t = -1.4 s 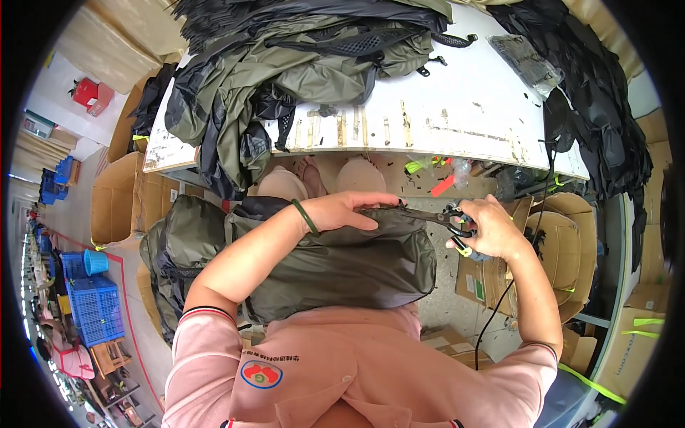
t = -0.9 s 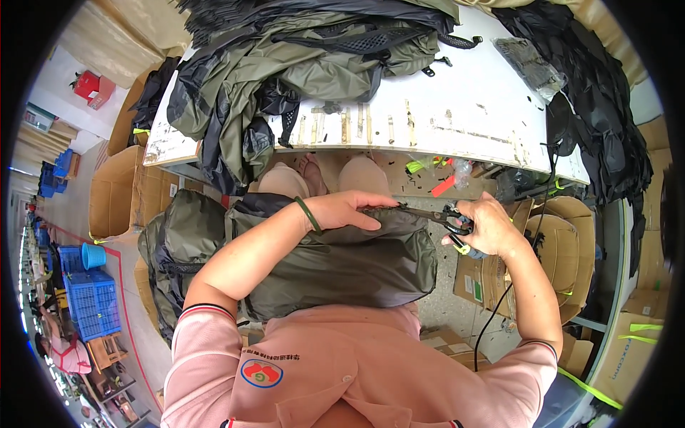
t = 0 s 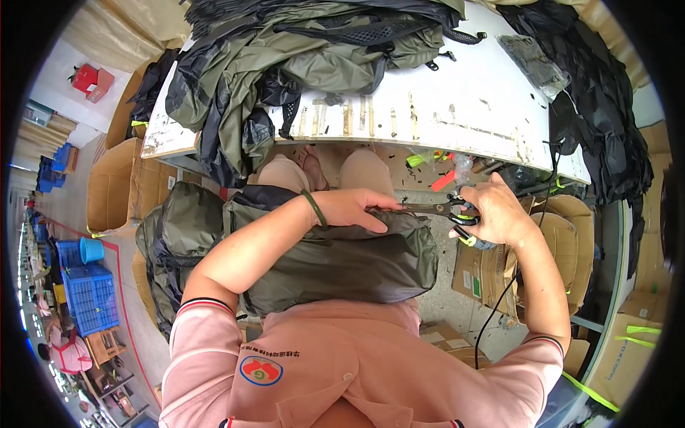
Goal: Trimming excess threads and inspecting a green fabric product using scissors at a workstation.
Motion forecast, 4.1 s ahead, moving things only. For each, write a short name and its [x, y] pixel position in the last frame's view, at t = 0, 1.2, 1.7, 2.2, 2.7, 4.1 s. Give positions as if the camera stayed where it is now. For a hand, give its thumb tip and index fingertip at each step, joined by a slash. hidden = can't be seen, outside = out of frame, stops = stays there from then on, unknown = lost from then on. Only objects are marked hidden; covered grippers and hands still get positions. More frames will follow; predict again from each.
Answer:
black scissors with neon-wrapped handle: [449, 210] [436, 190] [451, 198] [433, 209] [426, 211] [425, 210]
olive green and black fabric bag: [337, 257] [314, 254] [322, 258] stops
left hand: [385, 235]/[405, 214] [379, 219]/[381, 199] [371, 220]/[368, 202] [356, 224]/[356, 214] [363, 225]/[361, 206] [363, 227]/[366, 204]
right hand: [460, 233]/[471, 210] [432, 210]/[425, 196] [447, 219]/[445, 207] [436, 239]/[454, 211] [439, 230]/[447, 211] [436, 235]/[445, 209]

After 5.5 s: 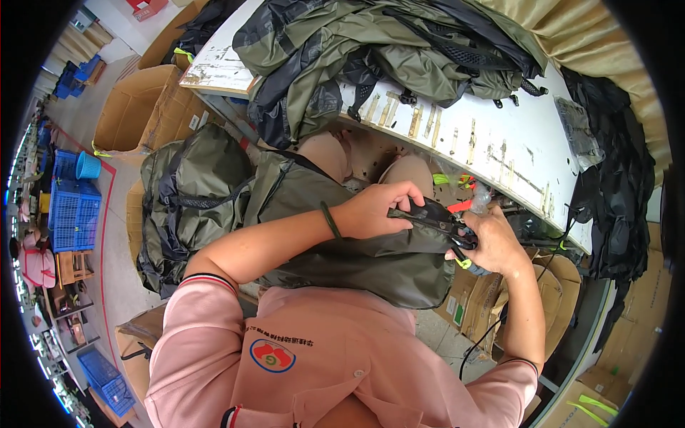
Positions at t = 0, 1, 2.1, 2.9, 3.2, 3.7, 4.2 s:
black scissors with neon-wrapped handle: [453, 229] [491, 221] [409, 190] [341, 177] [380, 167] [484, 153] [515, 97]
olive green and black fabric bag: [351, 251] [326, 240] [314, 236] [293, 239] [306, 232] [309, 203] [145, 197]
left hand: [408, 230]/[419, 207] [344, 182]/[342, 167] [299, 191]/[294, 181] [299, 192]/[294, 186] [298, 190]/[297, 185] [176, 165]/[175, 154] [179, 243]/[160, 234]
right hand: [454, 252]/[470, 234] [497, 232]/[491, 205] [405, 211]/[428, 189] [349, 201]/[369, 179] [376, 182]/[391, 167] [470, 170]/[488, 170] [509, 94]/[525, 100]

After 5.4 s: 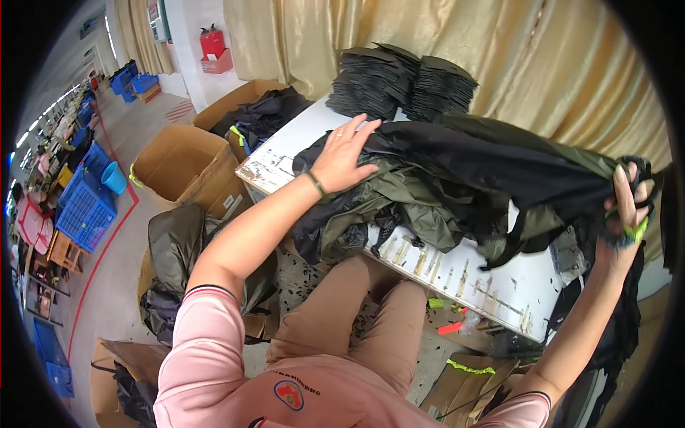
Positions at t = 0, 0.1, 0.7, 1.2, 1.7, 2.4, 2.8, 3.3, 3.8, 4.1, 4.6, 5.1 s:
black scissors with neon-wrapped handle: [619, 219] [628, 265] [630, 357] [475, 315] [432, 339] [391, 321] [369, 312] [371, 315] [366, 313] stops
olive green and black fabric bag: [503, 171] [514, 195] [478, 276] [342, 335] [336, 333] [327, 342] stops
left hand: [373, 168]/[377, 124] [395, 165]/[403, 127] [360, 190]/[362, 190] [311, 273]/[315, 259] [309, 285]/[313, 275] [316, 311]/[322, 300] [318, 311]/[323, 300] stops
right hand: [620, 184]/[618, 168] [635, 227]/[637, 213] [635, 338]/[639, 331] [468, 330]/[472, 315] [415, 349]/[421, 339] [391, 335]/[407, 318] [370, 332]/[382, 313] [371, 330]/[383, 316] [363, 331]/[378, 316] [359, 330]/[373, 312] stops

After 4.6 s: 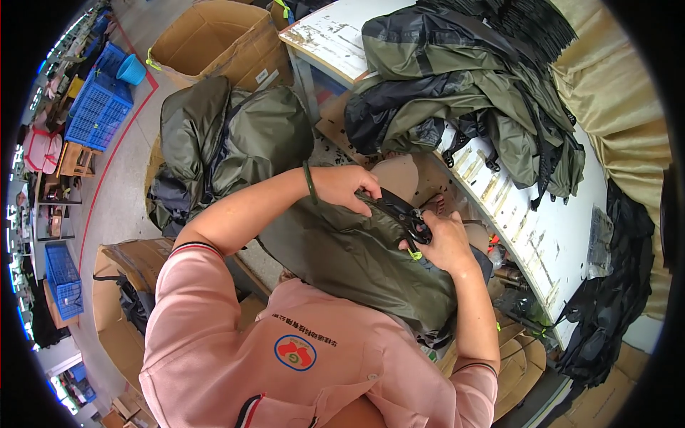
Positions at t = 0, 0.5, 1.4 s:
black scissors with neon-wrapped handle: [412, 225] [412, 224] [434, 236]
olive green and black fabric bag: [356, 257] [356, 250] [351, 236]
left hand: [367, 216]/[375, 205] [367, 212]/[377, 202] [343, 166]/[348, 166]
right hand: [403, 246]/[427, 231] [405, 243]/[422, 229] [421, 248]/[430, 247]

